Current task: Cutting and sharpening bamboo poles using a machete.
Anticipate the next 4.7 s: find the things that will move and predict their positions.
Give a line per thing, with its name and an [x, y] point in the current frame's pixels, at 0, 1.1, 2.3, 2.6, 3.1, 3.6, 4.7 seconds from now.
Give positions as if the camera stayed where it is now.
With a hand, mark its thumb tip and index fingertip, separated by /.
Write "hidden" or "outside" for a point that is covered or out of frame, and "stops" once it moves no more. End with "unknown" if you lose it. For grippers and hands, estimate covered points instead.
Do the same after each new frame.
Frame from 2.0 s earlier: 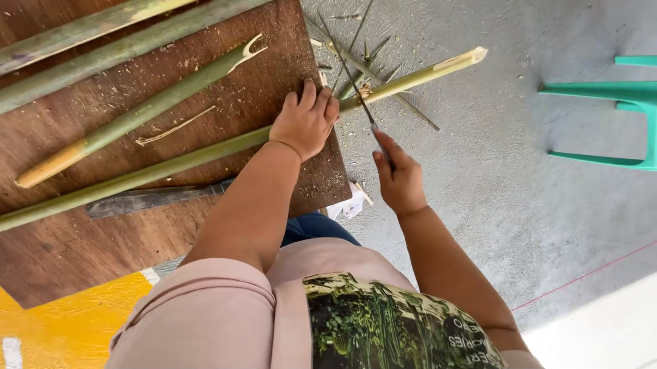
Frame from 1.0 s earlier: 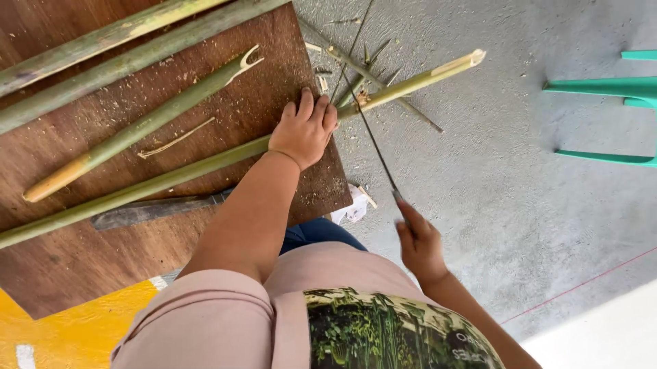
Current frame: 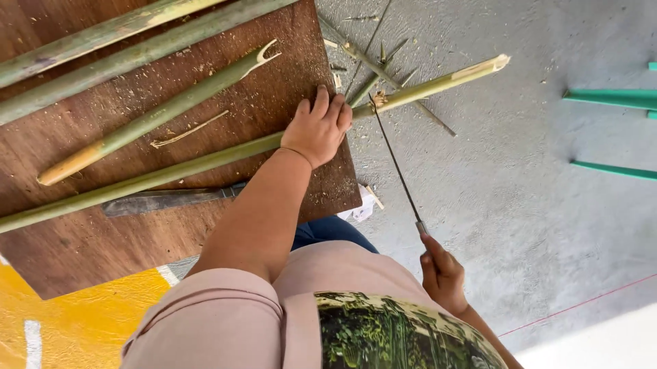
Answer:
hand saw with grey handle: [412, 203] [405, 195] [390, 147] [389, 151] [387, 132] [370, 107] [379, 113]
right hand: [423, 245]/[423, 226] [415, 232]/[415, 212] [400, 196]/[401, 175] [401, 198]/[400, 179] [402, 177]/[401, 155] [388, 144]/[383, 126] [401, 160]/[403, 138]

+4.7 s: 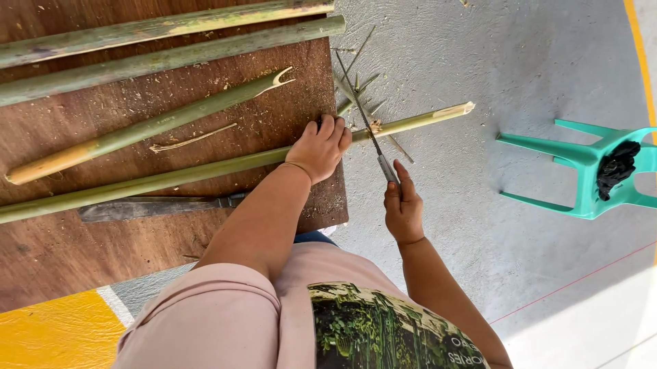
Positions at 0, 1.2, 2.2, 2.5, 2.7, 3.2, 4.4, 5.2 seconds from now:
hand saw with grey handle: [374, 140] [370, 145] [429, 215] [403, 157] [415, 176] [385, 130] [401, 217] [406, 186]
left hand: [337, 149]/[345, 127] [354, 153]/[334, 128] [346, 146]/[335, 128] [347, 145]/[336, 127] [348, 147]/[337, 129] [343, 145]/[337, 134] [344, 143]/[332, 127] [338, 141]/[329, 125]
right hand: [390, 184]/[393, 164] [377, 185]/[381, 165] [441, 257]/[434, 230] [410, 198]/[404, 178] [421, 214]/[417, 192] [391, 164]/[388, 151] [407, 259]/[410, 240] [408, 224]/[409, 202]

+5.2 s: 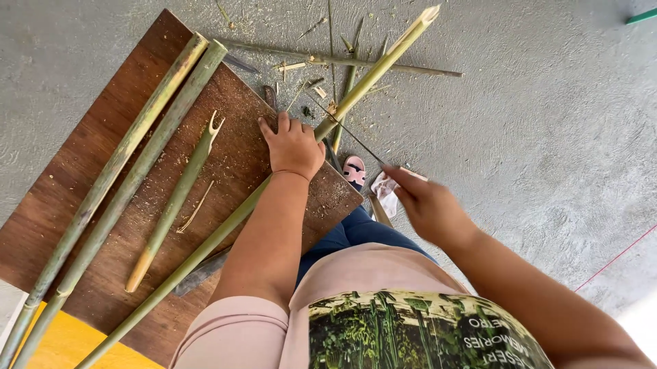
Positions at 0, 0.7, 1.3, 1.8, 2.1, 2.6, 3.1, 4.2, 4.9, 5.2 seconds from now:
hand saw with grey handle: [373, 155] [348, 132] [361, 140] [363, 134] [359, 136] [358, 136] [370, 150] [334, 112] [364, 139] [345, 130]
right hand: [394, 190]/[386, 167] [372, 166]/[363, 147] [386, 177]/[376, 156] [380, 171]/[373, 151] [384, 173]/[375, 153] [381, 173]/[374, 151] [391, 176]/[401, 178] [358, 138]/[372, 146] [393, 166]/[409, 174] [364, 151]/[384, 157]

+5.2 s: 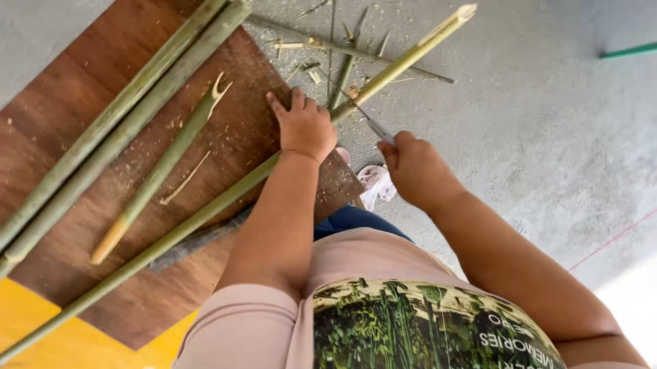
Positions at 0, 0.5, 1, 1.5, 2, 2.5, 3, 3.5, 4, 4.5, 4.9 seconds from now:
hand saw with grey handle: [364, 114] [384, 120] [366, 103] [403, 143] [350, 93] [387, 124] [412, 156] [435, 170] [438, 168] [393, 139] [422, 164]
right hand: [383, 138]/[400, 147] [414, 149]/[425, 161] [394, 128]/[410, 139] [435, 175]/[444, 185] [373, 114]/[389, 125] [411, 152]/[426, 162] [447, 188]/[453, 196] [473, 207]/[481, 218] [470, 204]/[475, 213] [422, 171]/[435, 178] [462, 199]/[469, 212]

